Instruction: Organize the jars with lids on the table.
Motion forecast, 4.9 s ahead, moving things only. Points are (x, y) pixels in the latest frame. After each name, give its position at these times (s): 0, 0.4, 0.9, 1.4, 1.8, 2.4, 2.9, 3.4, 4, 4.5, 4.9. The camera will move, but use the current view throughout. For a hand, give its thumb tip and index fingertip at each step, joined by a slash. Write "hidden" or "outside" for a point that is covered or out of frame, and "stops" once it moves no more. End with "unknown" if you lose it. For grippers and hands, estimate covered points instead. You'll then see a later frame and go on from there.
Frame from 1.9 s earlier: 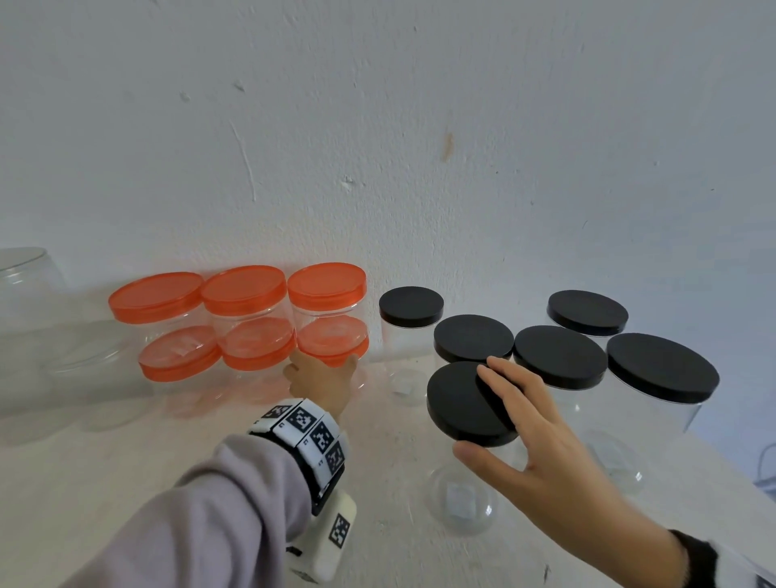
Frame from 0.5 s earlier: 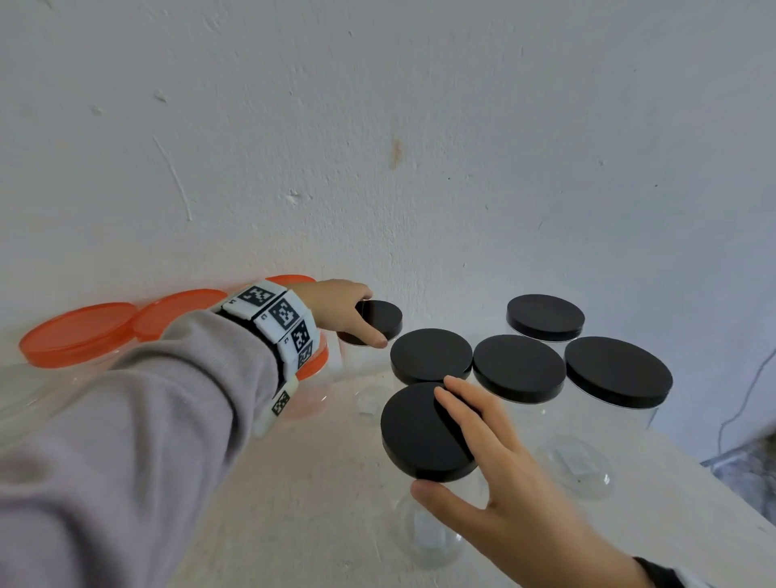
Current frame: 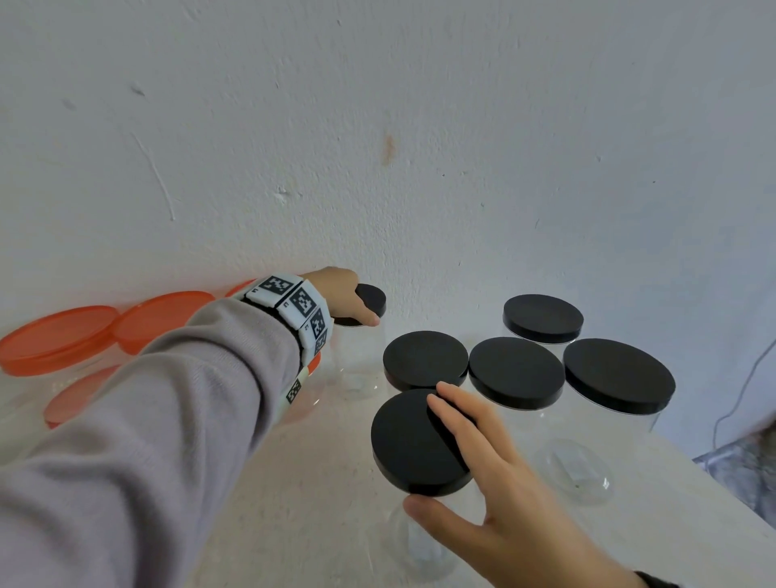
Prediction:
clear jar with black lid: (423, 384) (423, 384) (423, 384) (424, 389) (421, 370) (410, 324) (401, 312) stops
clear jar with black lid: (424, 490) (426, 492) (427, 493) (444, 499) (447, 496) (450, 483) (408, 457) (377, 431) (367, 443) (370, 444) (374, 442)
clear jar with black lid: (514, 411) (514, 411) (514, 411) (514, 411) (514, 411) (514, 411) (514, 411) (514, 411) (514, 411) (502, 418) (481, 409)
left hand: (380, 318)/(351, 303) (359, 316)/(344, 297) (411, 344)/(424, 297) (446, 375)/(451, 327) (438, 346)/(436, 305) (429, 299)/(406, 292) (399, 277)/(385, 283) (384, 372)/(387, 335) (382, 411)/(377, 349) (386, 407)/(367, 351) (402, 405)/(368, 373)
right hand: (396, 505)/(426, 401) (396, 505)/(428, 402) (399, 508)/(423, 400) (421, 528)/(442, 412) (421, 527)/(442, 409) (420, 512)/(437, 394) (373, 462)/(397, 362) (350, 419)/(373, 356) (468, 376)/(495, 314) (472, 381)/(512, 352) (449, 369)/(483, 326)

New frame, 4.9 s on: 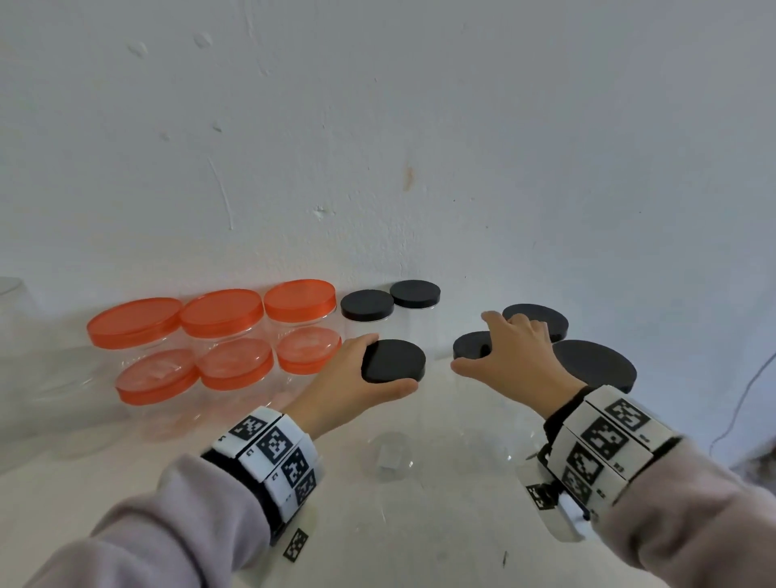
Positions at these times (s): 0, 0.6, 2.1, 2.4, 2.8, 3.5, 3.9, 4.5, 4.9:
clear jar with black lid: (393, 410) (394, 367) (390, 363) stops
clear jar with black lid: (480, 396) (440, 359) stops
clear jar with black lid: (537, 332) (537, 332) (537, 332) (537, 332) (537, 332) (537, 332) (537, 332) (534, 347) (501, 350)
clear jar with black lid: (593, 383) (593, 383) (593, 383) (588, 399) (618, 375) (501, 294) (488, 306) (516, 290) (516, 290)
left hand: (416, 382)/(390, 355) (422, 337)/(370, 307) (413, 340)/(389, 315) (415, 340)/(393, 309) (415, 342)/(376, 309) (411, 343)/(368, 307) (411, 343)/(367, 308) stops
right hand: (454, 357)/(483, 326) (420, 329)/(448, 286) (460, 332)/(485, 274) (555, 385)/(567, 320) (605, 371)/(615, 321) (499, 290)/(491, 262) (499, 301)/(486, 277) (518, 334)/(505, 301) (488, 340)/(480, 299)

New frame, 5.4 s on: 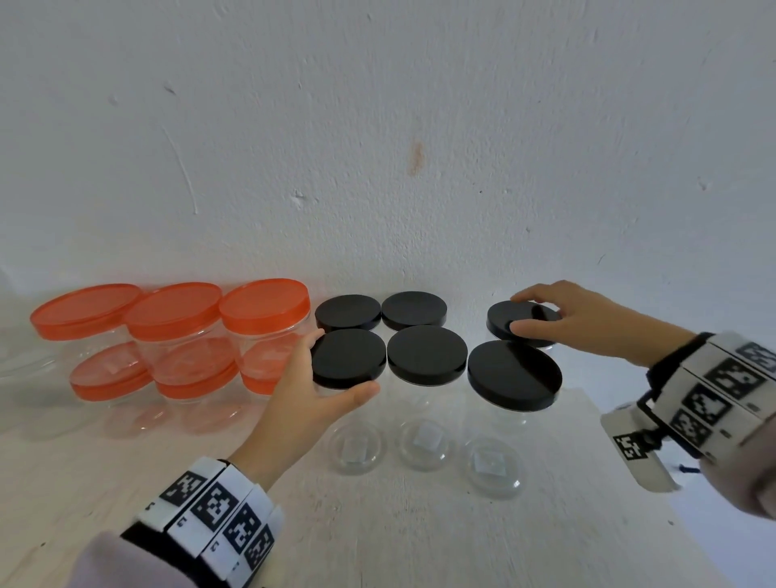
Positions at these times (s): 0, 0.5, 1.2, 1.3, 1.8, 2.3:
clear jar with black lid: (503, 421) (503, 421) (503, 421) (503, 421) (499, 396) (495, 395)
clear jar with black lid: (519, 339) (494, 332) (473, 330) stops
right hand: (510, 327)/(508, 305) (482, 321)/(482, 281) (476, 312)/(481, 272) (478, 319)/(483, 289) (485, 377)/(496, 318) (484, 368)/(497, 308)

